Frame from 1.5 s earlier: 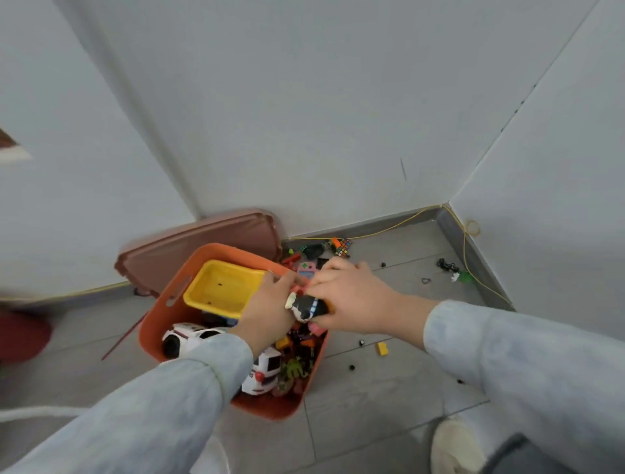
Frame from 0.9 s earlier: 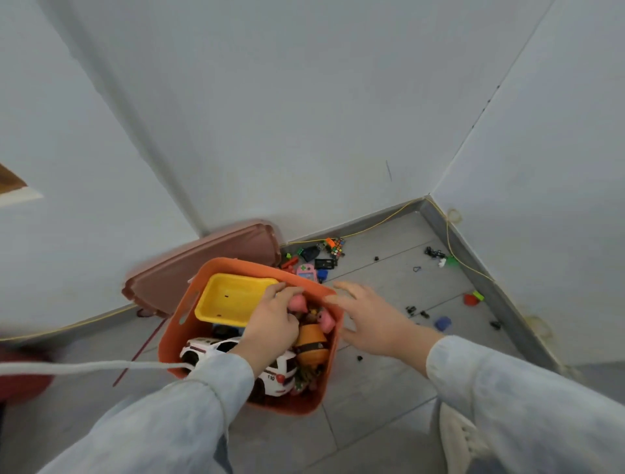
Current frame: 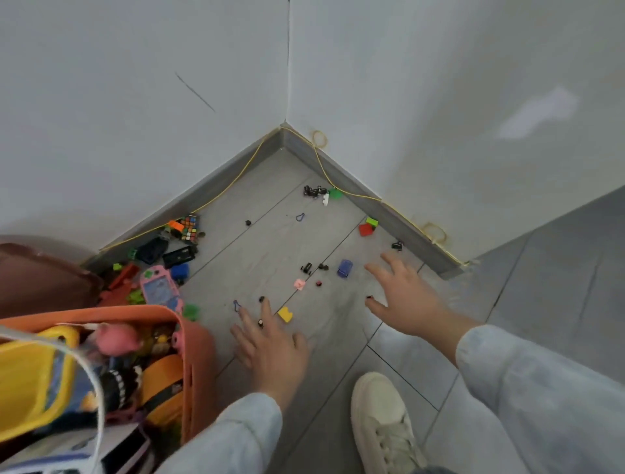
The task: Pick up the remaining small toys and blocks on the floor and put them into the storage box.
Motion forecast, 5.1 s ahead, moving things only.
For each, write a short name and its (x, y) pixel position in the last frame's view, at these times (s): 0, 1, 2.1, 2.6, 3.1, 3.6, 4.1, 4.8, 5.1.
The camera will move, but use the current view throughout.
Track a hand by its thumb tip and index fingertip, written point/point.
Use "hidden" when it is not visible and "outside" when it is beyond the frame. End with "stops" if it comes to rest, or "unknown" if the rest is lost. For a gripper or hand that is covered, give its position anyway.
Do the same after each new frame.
left hand: (296, 335)/(264, 298) (300, 322)/(279, 295) (305, 284)/(299, 284) (285, 298)/(288, 300) (271, 271)/(265, 290) (93, 354)/(116, 337) (110, 353)/(129, 327) (265, 359)/(250, 339) (252, 375)/(241, 359)
right hand: (367, 296)/(368, 260) (335, 288)/(347, 257) (313, 277)/(324, 281) (333, 291)/(336, 293) (321, 264)/(312, 259) (121, 327)/(119, 333) (152, 274)/(147, 276) (327, 310)/(313, 290) (317, 337)/(308, 311)

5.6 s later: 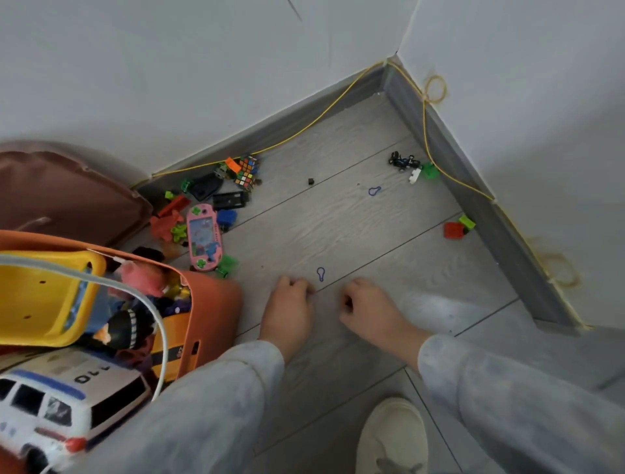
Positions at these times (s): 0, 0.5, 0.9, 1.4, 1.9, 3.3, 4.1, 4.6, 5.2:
red and lime blocks: (457, 228) (462, 223) (451, 224) (423, 233) (393, 234) hidden (246, 159) (72, 322) hidden
cluster of small black pieces: (403, 161) (403, 161) (403, 161) (403, 161) (403, 161) (349, 198) hidden hidden hidden
left hand: (308, 296)/(311, 290) (323, 279)/(328, 276) (326, 280)/(327, 276) (315, 268)/(329, 265) (332, 253)/(333, 258) (312, 262)/(307, 275) (210, 187)/(216, 199) (67, 296)/(87, 285) (212, 220)/(227, 199)
right hand: (347, 308)/(345, 306) (431, 245)/(434, 236) (430, 238)/(436, 224) (420, 239)/(415, 231) (389, 239)/(385, 236) (351, 198)/(356, 192) (224, 159)/(233, 167) (74, 307)/(70, 305) (313, 204)/(322, 173)

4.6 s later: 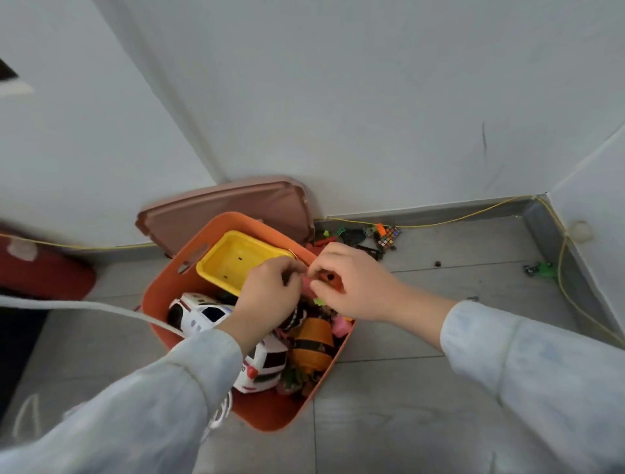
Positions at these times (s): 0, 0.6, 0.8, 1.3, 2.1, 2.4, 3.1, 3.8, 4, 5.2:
pink handheld game toy: (338, 269) (338, 269) (338, 269) (338, 269) (357, 270) (375, 273) (375, 289) (389, 322) (393, 320) (295, 318)
translucent green toy piece: (547, 270) (547, 270) (547, 270) hidden hidden hidden hidden hidden hidden (319, 308)
small white toy piece: (545, 294) (545, 294) (545, 294) (545, 294) (471, 309) hidden hidden hidden hidden hidden
blue square block: (377, 264) (377, 264) (377, 264) (377, 264) (377, 264) (377, 264) (377, 264) hidden hidden (306, 318)
left hand: (296, 274)/(308, 272) (398, 264)/(411, 254) (430, 284)/(436, 273) (409, 307)/(396, 284) (394, 305)/(374, 275) (409, 310)/(388, 276) (399, 314)/(390, 304) (382, 330)/(387, 324) (385, 327)/(389, 323) (252, 293)/(274, 280)
right hand: (315, 282)/(310, 280) (452, 282)/(464, 261) (482, 295)/(505, 277) (494, 269)/(521, 254) (453, 313)/(462, 282) (443, 305)/(451, 268) (432, 289)/(437, 284) (410, 320)/(414, 314) (413, 322)/(413, 312) (292, 303)/(281, 287)

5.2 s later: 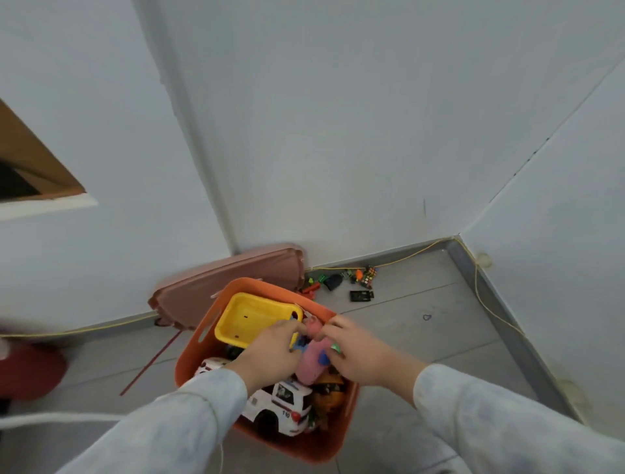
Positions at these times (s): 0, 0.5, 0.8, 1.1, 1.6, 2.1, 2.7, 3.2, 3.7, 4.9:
orange storage box: (269, 369) (269, 369) (269, 369) (269, 369) (269, 369) (269, 369) (269, 369) (269, 369) (269, 369) (287, 429)
translucent green toy piece: (336, 349) (350, 352) (350, 352) (350, 352) (350, 352) (350, 352) (350, 352) (350, 352) hidden hidden
mini Rubik's cube: (368, 277) (368, 277) (368, 277) (368, 277) (370, 270) (364, 280) hidden hidden hidden (365, 398)
bright orange block: (358, 275) (358, 275) (358, 275) (358, 275) (358, 275) (357, 287) hidden hidden hidden (322, 320)
red toy and lime figure bunch: hidden hidden hidden hidden hidden (315, 307) (332, 285) (337, 264) (307, 324) (356, 382)
left hand: (298, 348)/(311, 334) (305, 285)/(314, 273) (326, 284)/(323, 274) (324, 305)/(335, 280) (315, 312)/(340, 288) (310, 303)/(328, 295) (329, 289)/(338, 283) (338, 273)/(345, 260) (314, 332)/(321, 319) (287, 345)/(312, 342)
right hand: (332, 350)/(318, 339) (348, 307)/(348, 294) (366, 305)/(374, 285) (359, 307)/(367, 273) (342, 298)/(350, 269) (341, 301)/(344, 279) (365, 309)/(367, 301) (368, 294)/(371, 285) (316, 355)/(315, 337) (370, 358)/(341, 347)

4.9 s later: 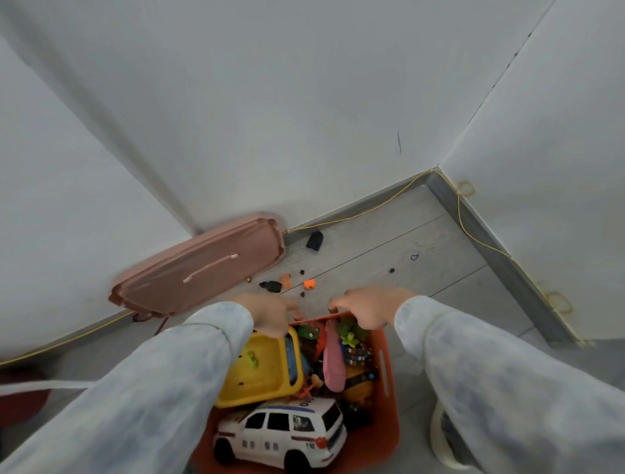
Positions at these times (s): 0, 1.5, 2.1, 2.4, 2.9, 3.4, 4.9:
orange storage box: (293, 396) (309, 400) stops
black rounded toy shell: (314, 240) (314, 240) (320, 247) (315, 251) (324, 256) hidden (352, 354)
bright orange block: (310, 283) (310, 283) (309, 269) (309, 268) (319, 272) (333, 264) (356, 377)
left hand: (274, 323)/(301, 312) (291, 298)/(292, 266) (305, 285)/(298, 264) (302, 279)/(292, 272) (297, 277)/(289, 276) (287, 261)/(279, 264) (356, 345)/(352, 322)
right hand: (364, 315)/(332, 309) (310, 296)/(309, 258) (308, 272)/(311, 260) (307, 270)/(307, 258) (318, 269)/(321, 264) (331, 267)/(337, 259) (381, 280)/(389, 280)

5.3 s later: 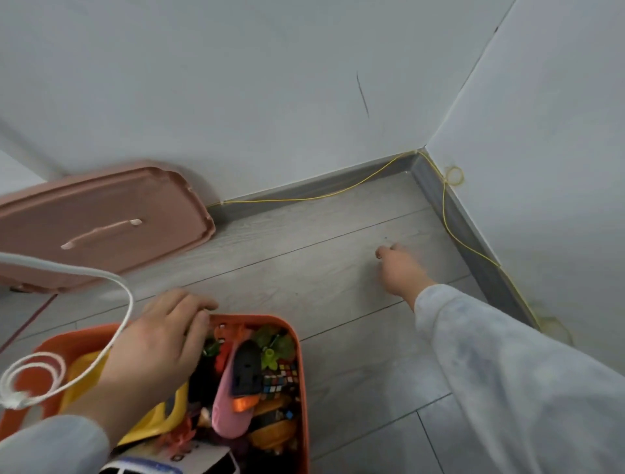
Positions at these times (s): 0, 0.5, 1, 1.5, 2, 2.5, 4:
orange storage box: (171, 406) (171, 406) (171, 406) (171, 406) (171, 406) (160, 444) (342, 310)
left hand: (204, 311)/(215, 305) (205, 306)/(214, 302) (207, 311)/(217, 307) (211, 310)/(222, 305) (184, 310)/(193, 303) (58, 379)/(66, 335) (235, 289)/(240, 298)
right hand: (387, 267)/(381, 255) (378, 267)/(377, 264) (368, 272)/(367, 271) (366, 285)/(366, 281) (281, 282)/(277, 281) (286, 335)/(268, 319) (435, 316)/(454, 268)

